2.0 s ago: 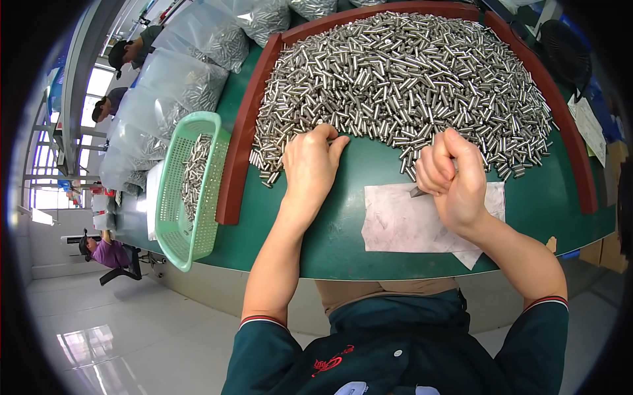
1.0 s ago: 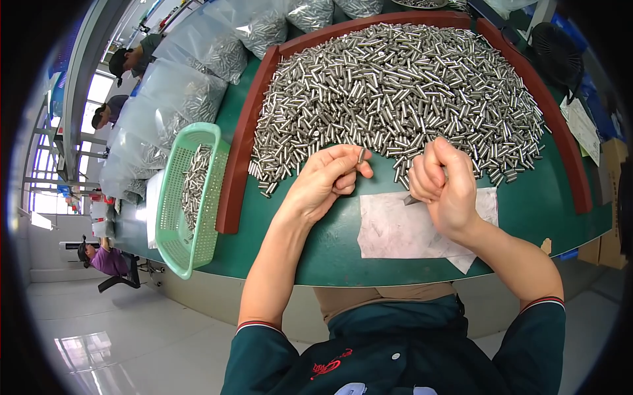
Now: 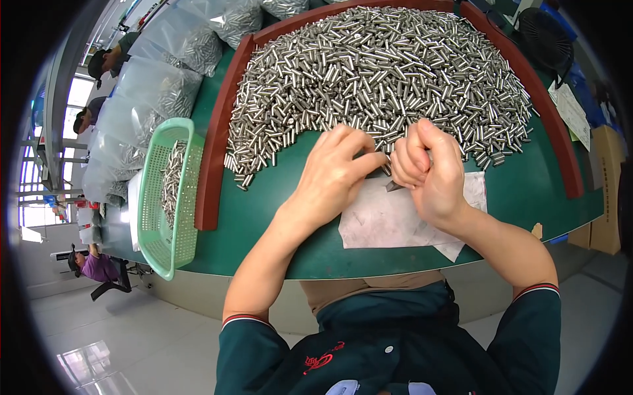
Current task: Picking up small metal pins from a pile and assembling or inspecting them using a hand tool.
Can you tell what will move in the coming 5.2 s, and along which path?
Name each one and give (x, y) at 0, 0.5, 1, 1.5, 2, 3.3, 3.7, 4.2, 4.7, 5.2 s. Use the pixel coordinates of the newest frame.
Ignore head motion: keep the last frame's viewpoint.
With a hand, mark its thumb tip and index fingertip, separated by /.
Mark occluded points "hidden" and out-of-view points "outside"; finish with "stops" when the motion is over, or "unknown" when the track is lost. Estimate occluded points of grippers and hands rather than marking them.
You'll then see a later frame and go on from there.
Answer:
small steel pin: hidden hidden (378, 164) (365, 154) (365, 156) (371, 193) (371, 191) (357, 162) (344, 148) hidden
left hand: (361, 167)/(374, 158) (364, 175)/(370, 167) (364, 174)/(367, 164) (361, 160)/(357, 153) (362, 164)/(357, 158) (367, 200)/(363, 195) (366, 196)/(363, 191) (354, 161)/(357, 161) (331, 136)/(353, 146) (307, 150)/(304, 144)

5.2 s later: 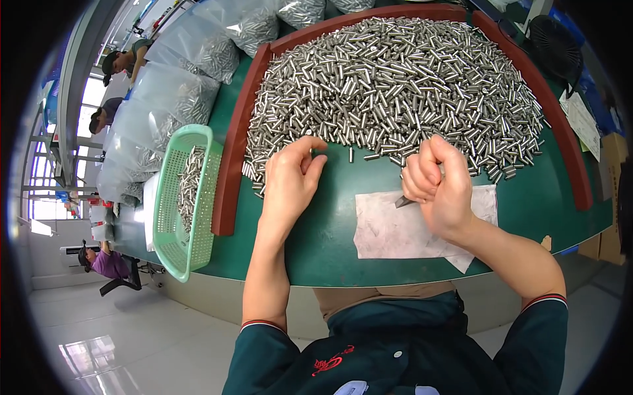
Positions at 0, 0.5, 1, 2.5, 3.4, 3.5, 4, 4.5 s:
small steel pin: (351, 155) (348, 158) (353, 158) hidden (336, 153) (336, 153) (327, 155) hidden
left hand: (324, 162)/(321, 155) (336, 164)/(336, 157) (345, 159)/(347, 164) unknown

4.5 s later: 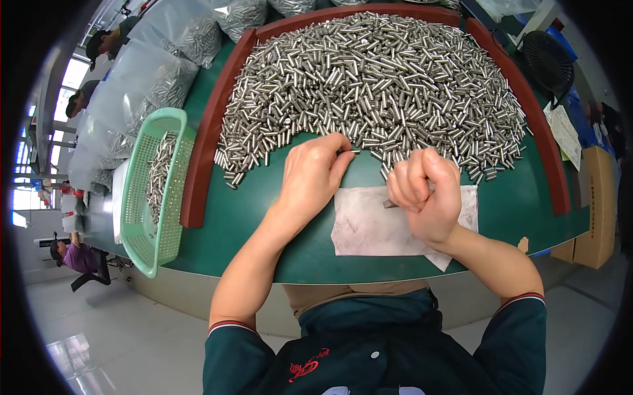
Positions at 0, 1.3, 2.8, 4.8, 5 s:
gray metal hand tool: (390, 203) (401, 200) (397, 196) (402, 197) (404, 197)
small steel pin: (353, 152) (379, 199) (379, 199) (357, 146) (357, 146)
left hand: (349, 159)/(343, 151) (369, 205)/(359, 201) (370, 206)/(358, 204) (349, 152)/(350, 143) (348, 154)/(352, 144)
right hand: (424, 153)/(425, 196) (432, 139)/(430, 185) (423, 136)/(421, 182) (430, 133)/(432, 177) (431, 133)/(433, 177)

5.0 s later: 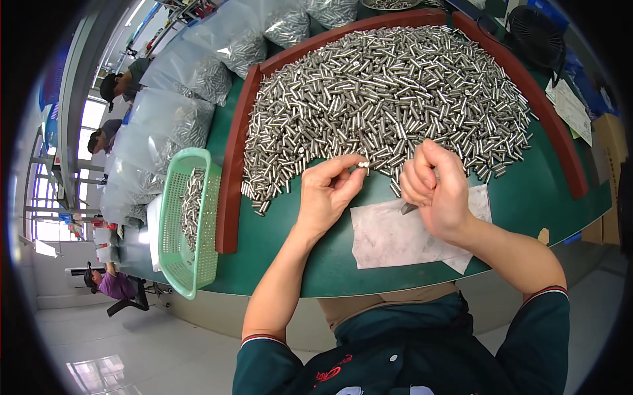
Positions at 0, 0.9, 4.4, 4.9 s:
left hand: (358, 173)/(360, 163) (347, 173)/(365, 171) (336, 175)/(336, 174) (340, 170)/(351, 168)

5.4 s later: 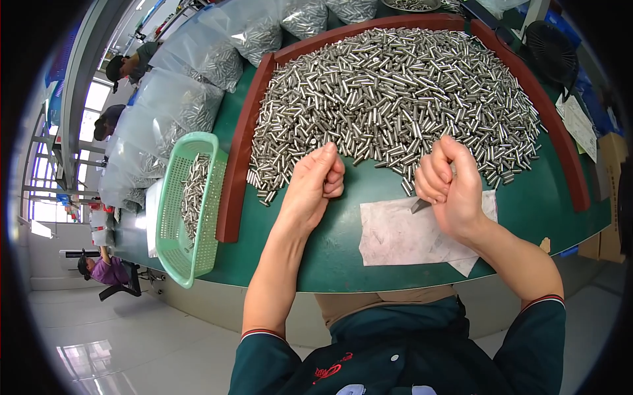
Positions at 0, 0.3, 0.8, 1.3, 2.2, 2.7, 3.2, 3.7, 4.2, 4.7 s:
gray metal hand tool: (419, 205) (419, 204) (419, 205) (419, 205) (419, 205) (419, 205) (419, 205) (420, 205) (405, 209) (402, 209)
small steel pin: hidden hidden hidden hidden hidden (356, 161) (358, 163) (388, 204) (389, 213) (390, 211)
left hand: (329, 147)/(333, 168) (358, 167)/(351, 161) (349, 162)/(358, 161) (350, 161)/(361, 163) (361, 160)/(355, 158) (351, 164)/(357, 159) (354, 164)/(360, 166) (387, 207)/(377, 204) (386, 217)/(374, 212) (386, 215)/(374, 212)

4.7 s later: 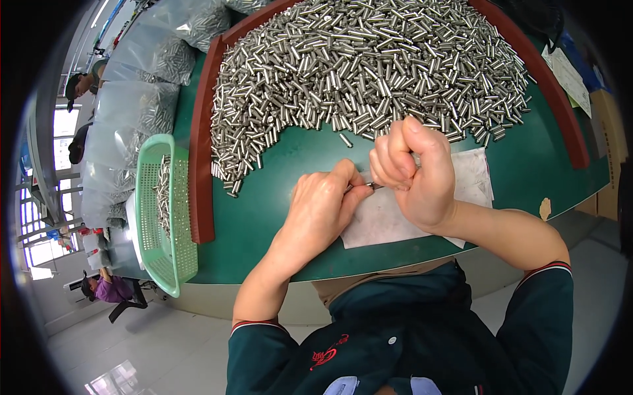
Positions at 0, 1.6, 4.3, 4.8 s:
gray metal hand tool: (377, 185) (399, 178) hidden hidden
small steel pin: (367, 185) (328, 142) hidden hidden
left hand: (364, 190)/(350, 188) (321, 141)/(330, 139) (321, 139)/(333, 123) (326, 155)/(330, 144)
right hand: (407, 119)/(412, 169) (424, 95)/(437, 145) unknown

